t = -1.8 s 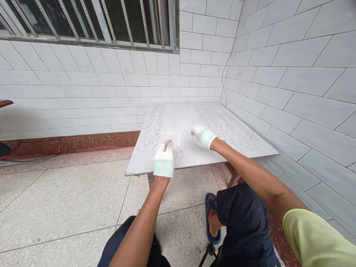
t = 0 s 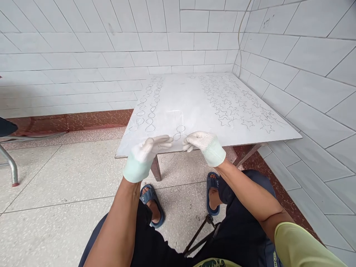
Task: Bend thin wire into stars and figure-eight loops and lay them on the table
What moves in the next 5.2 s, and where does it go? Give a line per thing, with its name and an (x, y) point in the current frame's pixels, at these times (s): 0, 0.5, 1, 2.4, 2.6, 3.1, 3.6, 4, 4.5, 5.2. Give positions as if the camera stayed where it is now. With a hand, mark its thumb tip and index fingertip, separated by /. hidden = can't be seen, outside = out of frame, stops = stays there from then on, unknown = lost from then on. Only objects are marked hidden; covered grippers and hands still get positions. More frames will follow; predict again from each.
thin bent metal wire: (181, 144) (179, 151) (180, 154) (173, 154) (172, 153) (171, 154) (169, 155) (170, 155) (173, 153) (180, 148)
left hand: (157, 139)/(169, 139) (175, 150)/(175, 147) (175, 151)/(177, 149) (173, 146)/(175, 146) (172, 145)/(174, 144) (172, 145)/(175, 143) (171, 147)/(173, 149) (170, 150)/(170, 151) (171, 146)/(174, 144) (178, 147)/(178, 143)
right hand: (185, 138)/(183, 143) (179, 149)/(182, 159) (180, 151)/(184, 165) (176, 155)/(172, 161) (177, 154)/(172, 161) (175, 155)/(167, 160) (175, 159)/(167, 159) (175, 160)/(166, 158) (176, 156)/(177, 167) (182, 149)/(179, 156)

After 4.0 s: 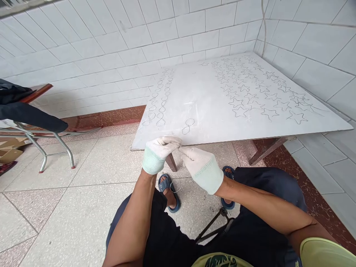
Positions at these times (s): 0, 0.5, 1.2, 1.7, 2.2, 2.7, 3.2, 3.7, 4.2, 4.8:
thin bent metal wire: (177, 149) (179, 148) (187, 142) (186, 140) (188, 141) (188, 143) (185, 146) stops
left hand: (177, 144)/(177, 144) (177, 140)/(181, 138) (185, 141)/(186, 136) (179, 136)/(180, 134) (183, 137)/(186, 134) (188, 140)/(188, 142) (182, 139)/(180, 143) (179, 141)/(180, 147) (181, 144)/(180, 151) (182, 151)/(178, 156)
right hand: (182, 154)/(174, 152) (183, 150)/(184, 162) (189, 143)/(187, 150) (191, 143)/(190, 151) (191, 141)/(188, 147) (189, 144)/(189, 152) (184, 147)/(186, 154) (185, 151)/(189, 160) (186, 154)/(185, 158) (190, 153)/(191, 155)

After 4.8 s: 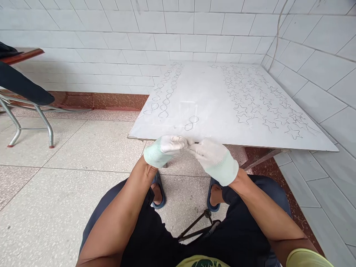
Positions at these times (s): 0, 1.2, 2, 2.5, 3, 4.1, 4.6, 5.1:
thin bent metal wire: (187, 145) (190, 146) (189, 140) (187, 139) (190, 138) (188, 136) (186, 135) (189, 138)
left hand: (185, 146)/(178, 151) (188, 149)/(184, 153) (192, 152)/(192, 149) unknown
right hand: (191, 150)/(191, 153) (191, 148)/(191, 150) (188, 142)/(193, 147) (193, 137)/(196, 144) (195, 141)/(192, 145) (197, 139)/(195, 142) (195, 141)/(195, 151) (196, 140)/(196, 152)

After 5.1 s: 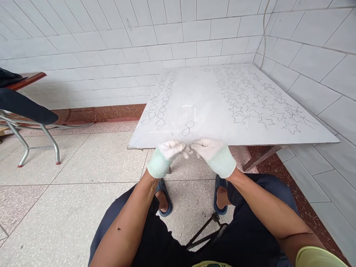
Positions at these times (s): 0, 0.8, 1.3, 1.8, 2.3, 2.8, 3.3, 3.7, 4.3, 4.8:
thin bent metal wire: (186, 144) (180, 140) (182, 139) (182, 145) (181, 145) (182, 138) (180, 140) (179, 140) (179, 141) (176, 143)
left hand: (187, 144)/(185, 153) (185, 144)/(185, 149) (185, 141)/(184, 149) (184, 140)/(182, 153) (183, 140)/(180, 151) (186, 141)/(186, 140) (188, 145)/(187, 146) (187, 147)/(186, 149) (188, 146)/(186, 151) (185, 147)/(182, 153)
right hand: (192, 145)/(194, 156) (192, 145)/(189, 147) (191, 147)/(189, 149) (190, 150)/(186, 149) (189, 151)/(189, 160) (189, 147)/(189, 156) (188, 150)/(188, 160) (187, 151)/(190, 163) (189, 151)/(195, 164) (186, 154)/(190, 168)

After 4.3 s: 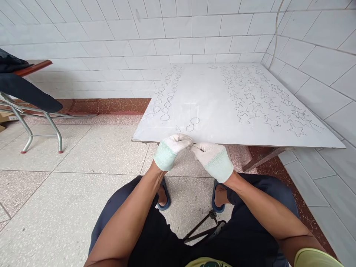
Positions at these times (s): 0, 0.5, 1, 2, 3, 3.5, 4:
thin bent metal wire: (184, 136) (181, 138) (179, 136) (181, 138) (193, 143) (198, 154) (196, 151)
left hand: (192, 142)/(190, 146) (189, 142)/(186, 149) (188, 144)/(184, 151) (192, 147)/(189, 155) (198, 160)/(189, 162) (197, 160)/(195, 162) unknown
right hand: (193, 146)/(198, 160) (190, 150)/(194, 163) (191, 151)/(195, 164) (193, 156)/(195, 163) (200, 163)/(206, 168) (201, 157)/(204, 161) (195, 152)/(195, 155)

